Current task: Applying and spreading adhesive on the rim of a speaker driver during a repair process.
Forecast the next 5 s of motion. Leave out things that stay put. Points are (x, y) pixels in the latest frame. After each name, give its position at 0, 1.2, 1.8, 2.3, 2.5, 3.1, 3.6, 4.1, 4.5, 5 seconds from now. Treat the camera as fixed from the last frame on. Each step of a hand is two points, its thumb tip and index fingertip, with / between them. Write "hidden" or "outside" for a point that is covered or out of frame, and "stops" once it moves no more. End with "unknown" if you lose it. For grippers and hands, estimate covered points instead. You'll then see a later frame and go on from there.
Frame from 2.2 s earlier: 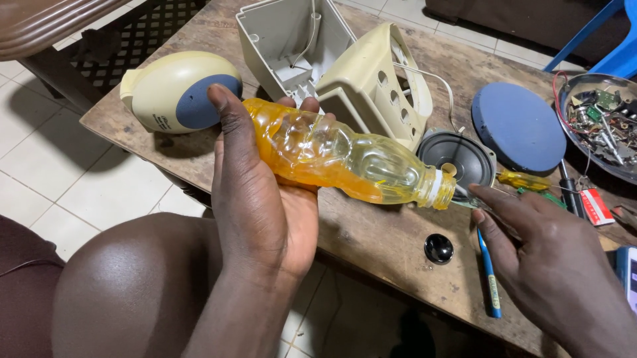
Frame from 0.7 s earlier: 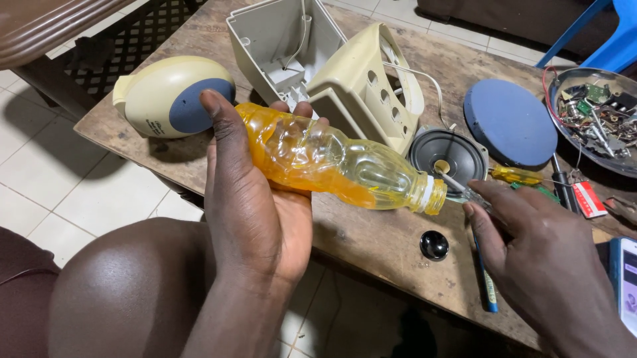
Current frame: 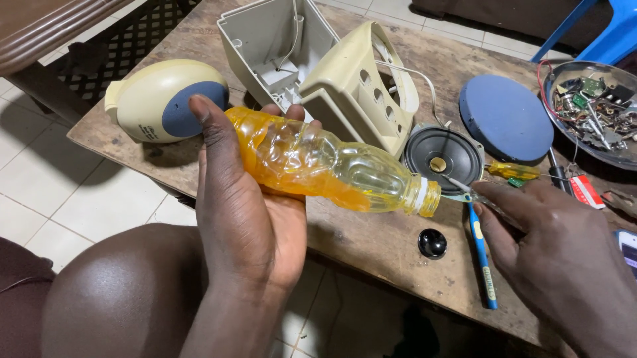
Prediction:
plastic bottle of yellow adhesive: (323, 165) (320, 28) (267, 74) (270, 79) (269, 83) (298, 99) (394, 89) (424, 108) (410, 96) (396, 109)
clear-handled tester screwdriver: (484, 202) (492, 194) (455, 202) (450, 228) (447, 247) (506, 242) (482, 259) (491, 259) (495, 272) (515, 271)
speaker driver with black cone: (443, 162) (443, 162) (440, 164) (442, 180) (442, 195) (439, 204) stops
left hand: (196, 109)/(244, 107) outside outside outside outside outside outside outside outside/(374, 9) outside/(365, 7)
right hand: (479, 210)/(476, 189) (483, 199)/(519, 236) (452, 214)/(468, 212) (457, 236)/(470, 238) (460, 259)/(466, 248) (499, 258)/(480, 239) (473, 273)/(483, 240) (488, 270)/(497, 243) (490, 284)/(495, 249) (507, 278)/(517, 246)

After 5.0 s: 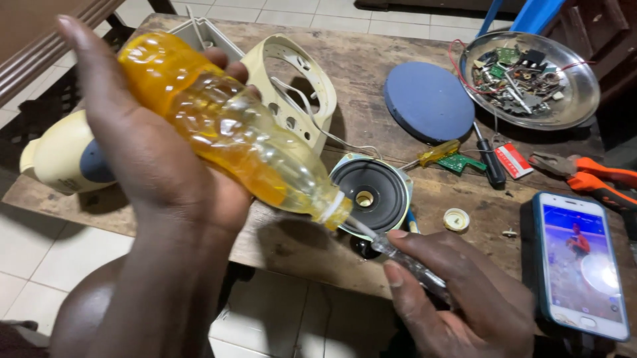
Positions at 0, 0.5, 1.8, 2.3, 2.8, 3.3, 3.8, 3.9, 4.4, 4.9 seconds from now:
plastic bottle of yellow adhesive: (231, 127) (273, 139) (235, 128) (235, 115) (262, 117) (284, 118) (284, 112) stops
clear-handled tester screwdriver: (398, 257) (403, 252) (426, 226) (468, 200) (447, 200) (446, 205) (430, 210) (432, 214) (427, 207) (439, 219)
left hand: (62, 36)/(177, 38) (111, 31)/(223, 52) (57, 62)/(171, 58) (44, 83)/(158, 63) (115, 43)/(180, 42) (164, 41)/(211, 44) (162, 45)/(191, 41) (156, 42)/(189, 40) (153, 39)/(190, 37) (148, 42)/(187, 38)
right hand: (393, 265)/(397, 232) (402, 258)/(398, 233) (453, 221)/(414, 225) (492, 194)/(453, 203) (460, 198)/(449, 196) (437, 206)/(438, 189) (430, 215)/(423, 194) (433, 220)/(424, 201) (423, 215)/(419, 194) (429, 226)/(425, 209)

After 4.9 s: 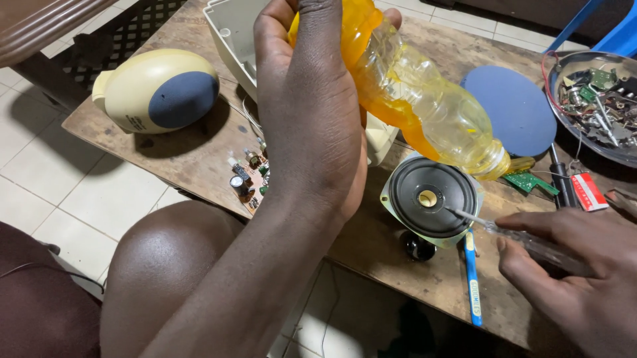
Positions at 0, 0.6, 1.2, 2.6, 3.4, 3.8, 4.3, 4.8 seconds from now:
plastic bottle of yellow adhesive: (408, 89) (414, 90) (414, 93) (405, 90) (447, 108) (446, 103) (404, 76) (381, 65)
clear-handled tester screwdriver: (516, 237) (504, 224) (510, 227) (577, 220) (566, 225) (559, 221) (595, 208) (546, 223)
right hand: (503, 242)/(499, 223) (495, 227)/(492, 205) (502, 228)/(497, 212) (603, 238)/(584, 216) (603, 210)/(550, 215) (588, 194)/(590, 242) (626, 187)/(616, 213) (571, 203)/(562, 253)

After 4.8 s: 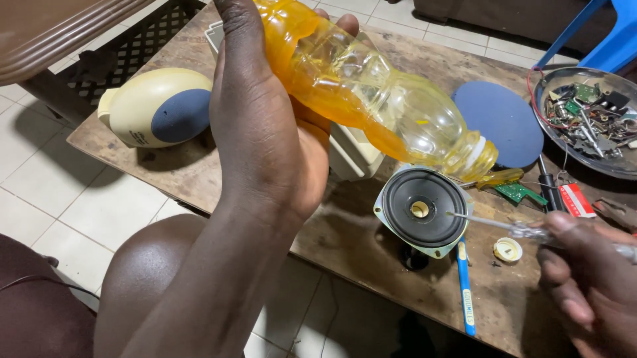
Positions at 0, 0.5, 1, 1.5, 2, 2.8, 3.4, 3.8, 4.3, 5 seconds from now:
plastic bottle of yellow adhesive: (366, 87) (368, 90) (368, 92) (373, 94) (377, 96) stops
clear-handled tester screwdriver: (532, 233) (514, 251) (508, 253) (499, 254) (494, 259) (472, 266) (486, 250) (482, 261) (467, 266) (464, 265)
left hand: outside/(277, 2) outside outside outside outside (266, 4)/(292, 5) (271, 9)/(284, 16) (273, 8)/(290, 12) (279, 10)/(298, 13) (275, 2)/(308, 2)
right hand: (555, 213)/(549, 262) (497, 238)/(492, 240) (490, 250)/(488, 238) (485, 252)/(484, 239) (484, 262)/(481, 244) (468, 261)/(463, 261) (476, 257)/(477, 235) (467, 264)/(470, 246) (457, 259)/(459, 255) (460, 256)/(455, 249)

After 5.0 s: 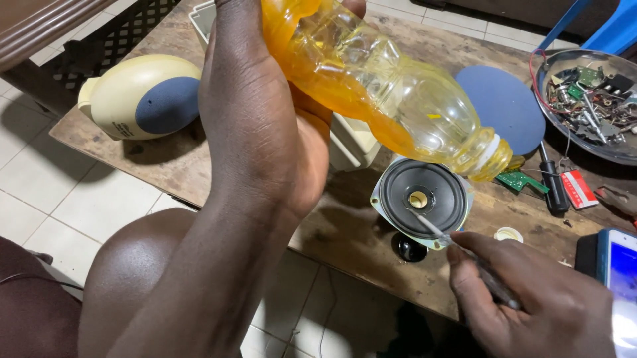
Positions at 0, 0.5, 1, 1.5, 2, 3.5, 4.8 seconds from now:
plastic bottle of yellow adhesive: (376, 80) (374, 81) (374, 80) (366, 69) (305, 31) (339, 69) (420, 120)
clear-handled tester screwdriver: (466, 257) (473, 258) (489, 244) (505, 212) (440, 250) (591, 238) (526, 238)
speaker driver with black cone: (421, 199) (421, 199) (421, 199) (421, 199) (423, 198) (443, 211) (443, 211)
right hand: (462, 248)/(457, 241) (465, 253)/(459, 247) (482, 246)/(478, 230) (511, 225)/(509, 227) (408, 249)/(426, 231) (525, 235)/(538, 244) (533, 237)/(528, 222)

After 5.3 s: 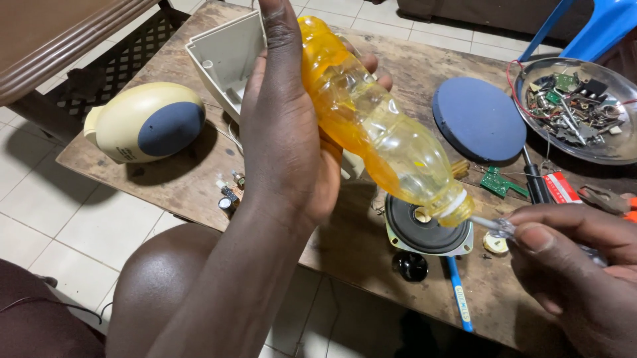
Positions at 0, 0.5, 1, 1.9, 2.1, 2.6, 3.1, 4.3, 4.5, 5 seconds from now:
plastic bottle of yellow adhesive: (376, 123) (359, 118) (388, 132) (309, 90) (309, 88) (316, 91) (317, 94) (284, 75) stops
clear-handled tester screwdriver: (516, 233) (532, 226) (514, 239) (532, 228) (515, 234) (460, 247) (476, 256) (449, 261) (472, 254) (521, 240)
speaker driver with black cone: (426, 217) (426, 217) (426, 217) (426, 217) (426, 217) (426, 217) (426, 217) (421, 214) (413, 213) (415, 214)
left hand: (267, 8)/(314, 40) (241, 10)/(295, 23) (295, 21)/(327, 33) outside/(249, 6) outside/(253, 5) (191, 3)/(252, 2) (197, 2)/(259, 12) outside outside outside
right hand: (530, 230)/(509, 223) (528, 228)/(518, 209) (495, 239)/(499, 220) (549, 233)/(529, 221) (507, 236)/(503, 223) (457, 246)/(455, 232) (464, 263)/(471, 233) (405, 263)/(418, 241) (419, 271)/(433, 247) (441, 258)/(467, 272)

